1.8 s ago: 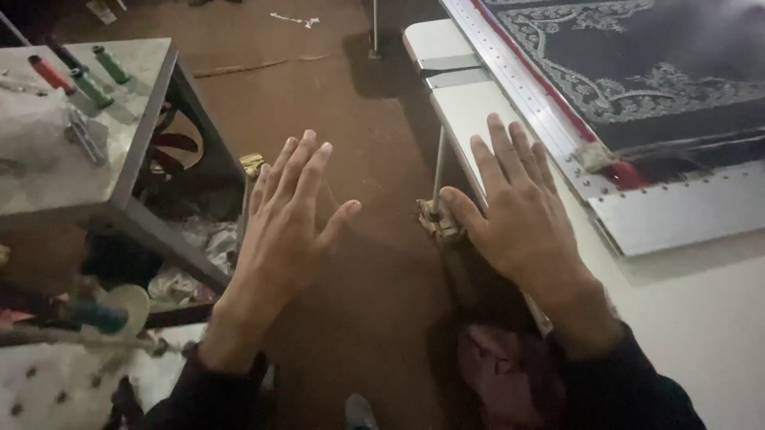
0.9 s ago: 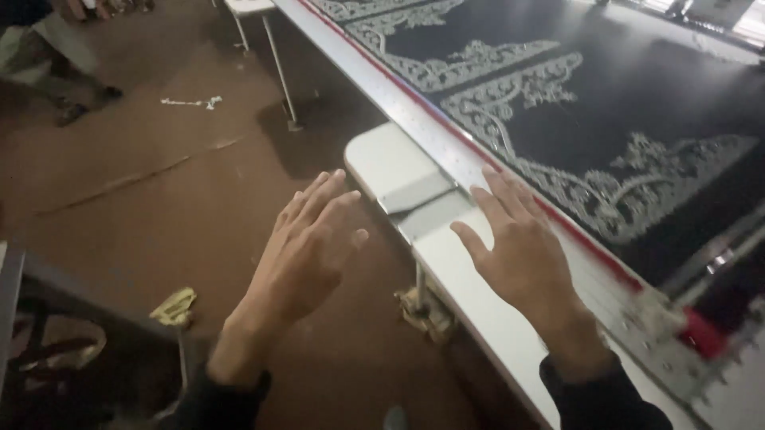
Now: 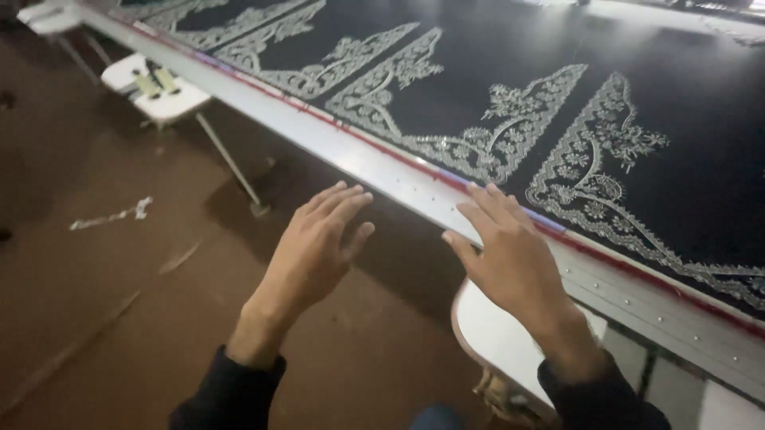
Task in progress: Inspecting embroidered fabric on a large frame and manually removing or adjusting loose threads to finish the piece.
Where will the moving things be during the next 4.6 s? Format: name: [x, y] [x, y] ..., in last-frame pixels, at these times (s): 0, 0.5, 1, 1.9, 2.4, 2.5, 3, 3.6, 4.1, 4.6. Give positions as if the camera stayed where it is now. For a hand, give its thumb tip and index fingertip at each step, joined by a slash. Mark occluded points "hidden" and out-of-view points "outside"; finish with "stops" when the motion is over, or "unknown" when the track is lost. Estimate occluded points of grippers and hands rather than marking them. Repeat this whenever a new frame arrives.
left hand: [369, 230]/[369, 196] [380, 195]/[389, 178] [415, 174]/[426, 171] [451, 195]/[451, 189] [442, 191]/[437, 191] [427, 185]/[428, 181] [448, 167]/[441, 174] [386, 149]/[382, 158] [460, 170]/[457, 181] [476, 204]/[484, 193]
right hand: [449, 236]/[457, 205] [441, 203]/[450, 177] [456, 203]/[457, 194] [471, 178]/[500, 170] [502, 186]/[519, 171] [502, 189]/[519, 175] [503, 190]/[521, 168] [473, 211]/[474, 214] [488, 188]/[485, 193] [498, 197]/[492, 199]

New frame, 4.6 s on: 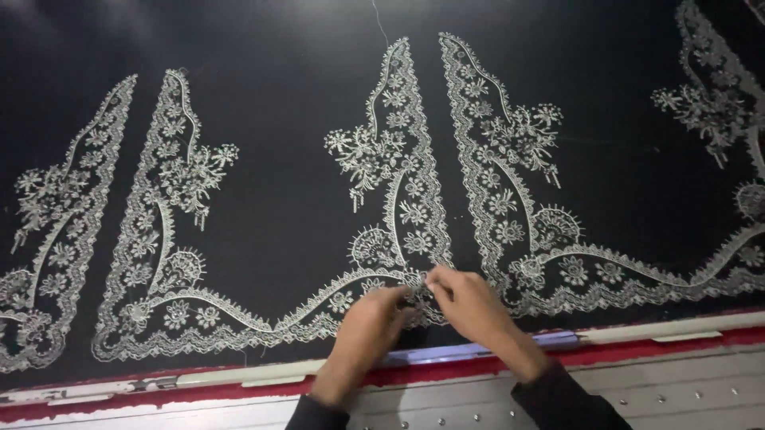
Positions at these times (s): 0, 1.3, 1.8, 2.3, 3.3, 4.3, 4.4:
loose white thread strands: [423, 282] [390, 261] [385, 273] [363, 267] [338, 252] [352, 260] [344, 271]
left hand: [416, 314]/[413, 288] [386, 276]/[383, 275] [379, 277]/[378, 282] [352, 267]/[346, 265] [331, 247]/[343, 252] [348, 255]/[366, 281] [336, 272]/[349, 276]
right hand: [432, 289]/[427, 293] [406, 268]/[406, 274] [398, 268]/[394, 277] [377, 273]/[383, 278] [389, 252]/[390, 269] [391, 235]/[389, 252] [386, 220]/[378, 237]

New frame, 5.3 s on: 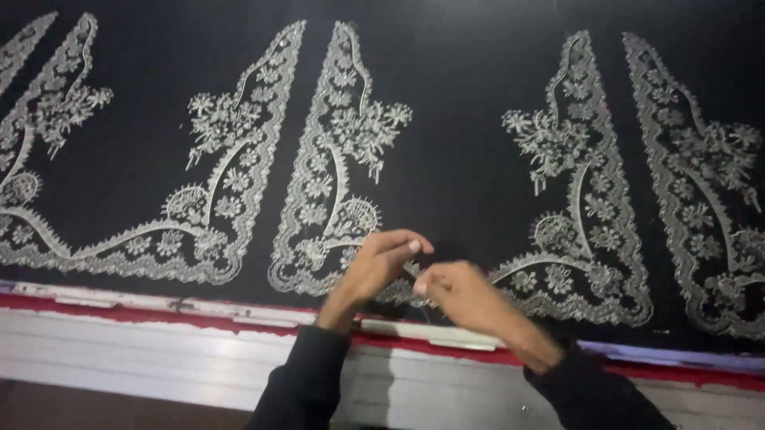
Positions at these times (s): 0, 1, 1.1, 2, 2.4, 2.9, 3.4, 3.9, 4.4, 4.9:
loose white thread strands: [421, 248] [403, 250] [408, 257] [391, 254] [435, 273] [418, 263] [434, 275] [441, 273] stops
left hand: [417, 245]/[431, 251] [423, 290]/[431, 276] [411, 271]/[413, 282] [390, 253]/[387, 273] [434, 274]/[425, 299] [414, 257]/[408, 280] [431, 270]/[427, 293] [437, 276]/[436, 288] stops
right hand: [426, 293]/[420, 299] [409, 249]/[407, 247] [416, 260]/[413, 260] [422, 298]/[430, 307] [427, 286]/[426, 262] [458, 311]/[450, 311] [456, 296]/[452, 299] [489, 300]/[482, 302] [478, 307]/[488, 315] [479, 314]/[483, 313]

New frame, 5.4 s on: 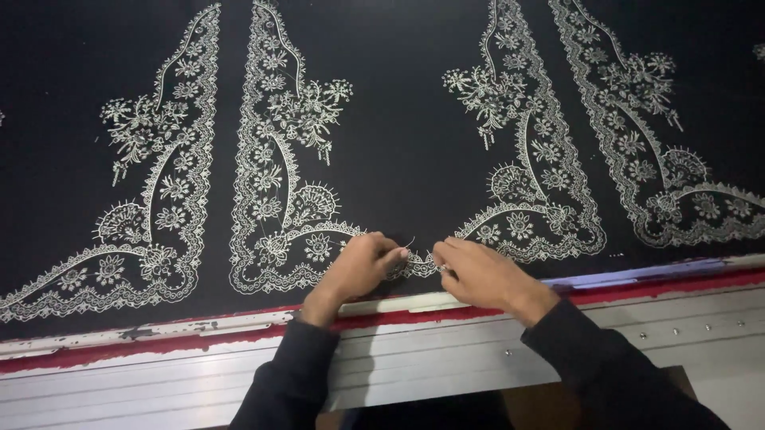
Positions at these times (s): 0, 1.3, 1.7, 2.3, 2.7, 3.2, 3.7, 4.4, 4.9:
loose white thread strands: [409, 244] [408, 244] [444, 252] [463, 238] [440, 239] [439, 252] hidden hidden [496, 220]
left hand: [404, 252]/[405, 261] [399, 251]/[400, 259] [440, 258]/[444, 253] [465, 276]/[480, 218] [440, 236]/[437, 246] [438, 257]/[440, 245] [430, 253]/[435, 250] [430, 255]/[435, 254] [493, 225]/[490, 219]
right hand: [449, 272]/[445, 271] [453, 268]/[457, 272] [476, 250]/[464, 254] [460, 236]/[473, 216] [483, 252]/[475, 241] [481, 266]/[489, 271] [477, 252]/[479, 256] [666, 214]/[652, 210] [506, 223]/[495, 222]

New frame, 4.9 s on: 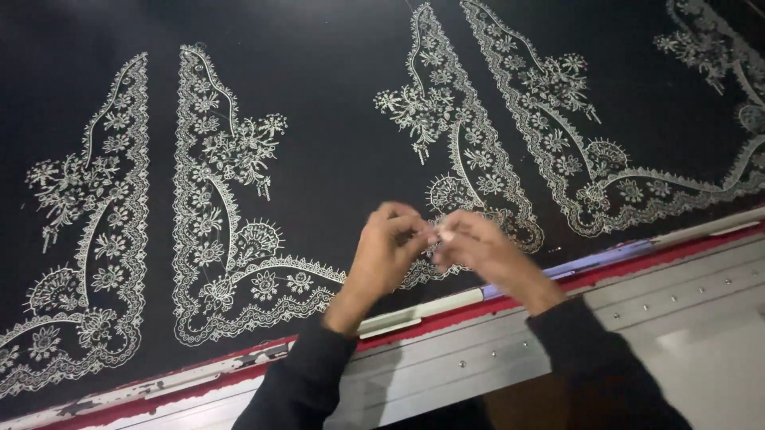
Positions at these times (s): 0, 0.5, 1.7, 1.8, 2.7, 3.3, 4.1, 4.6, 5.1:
left hand: [432, 238]/[429, 233] [442, 247]/[444, 217] [414, 231]/[413, 225] [413, 236]/[411, 224] [427, 239]/[425, 241] [437, 236]/[429, 238] [433, 244]/[421, 226] [411, 245]/[408, 243] [410, 228]/[405, 230]
right hand: [443, 234]/[435, 234] [479, 208]/[465, 197] [450, 226]/[444, 218] [451, 225]/[444, 218] [457, 212]/[449, 212] [453, 203]/[446, 204] [440, 203]/[436, 205] [453, 185]/[448, 187] [427, 234]/[416, 234]

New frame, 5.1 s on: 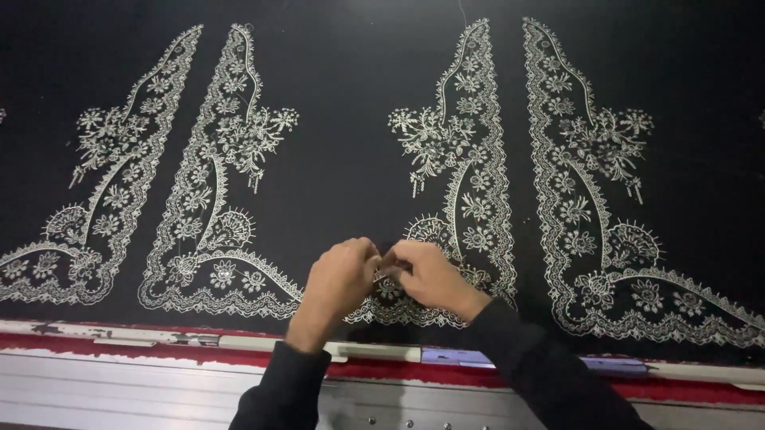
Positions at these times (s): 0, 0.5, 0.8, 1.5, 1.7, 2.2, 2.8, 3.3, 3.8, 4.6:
left hand: [375, 260]/[373, 260] [395, 270]/[388, 244] [412, 279]/[413, 260] [413, 275]/[413, 267] [420, 275]/[423, 269] [419, 276]/[424, 270] [442, 258]/[460, 225] [426, 242]/[439, 236] [423, 242]/[432, 234] [440, 262]/[452, 249]
right hand: [393, 271]/[384, 267] [435, 247]/[425, 243] [465, 243]/[458, 245] [470, 246]/[461, 241] [458, 261]/[456, 251] [460, 240]/[462, 246] [432, 259]/[436, 238] [468, 255]/[461, 244] [463, 244]/[464, 249] [479, 251]/[471, 240]

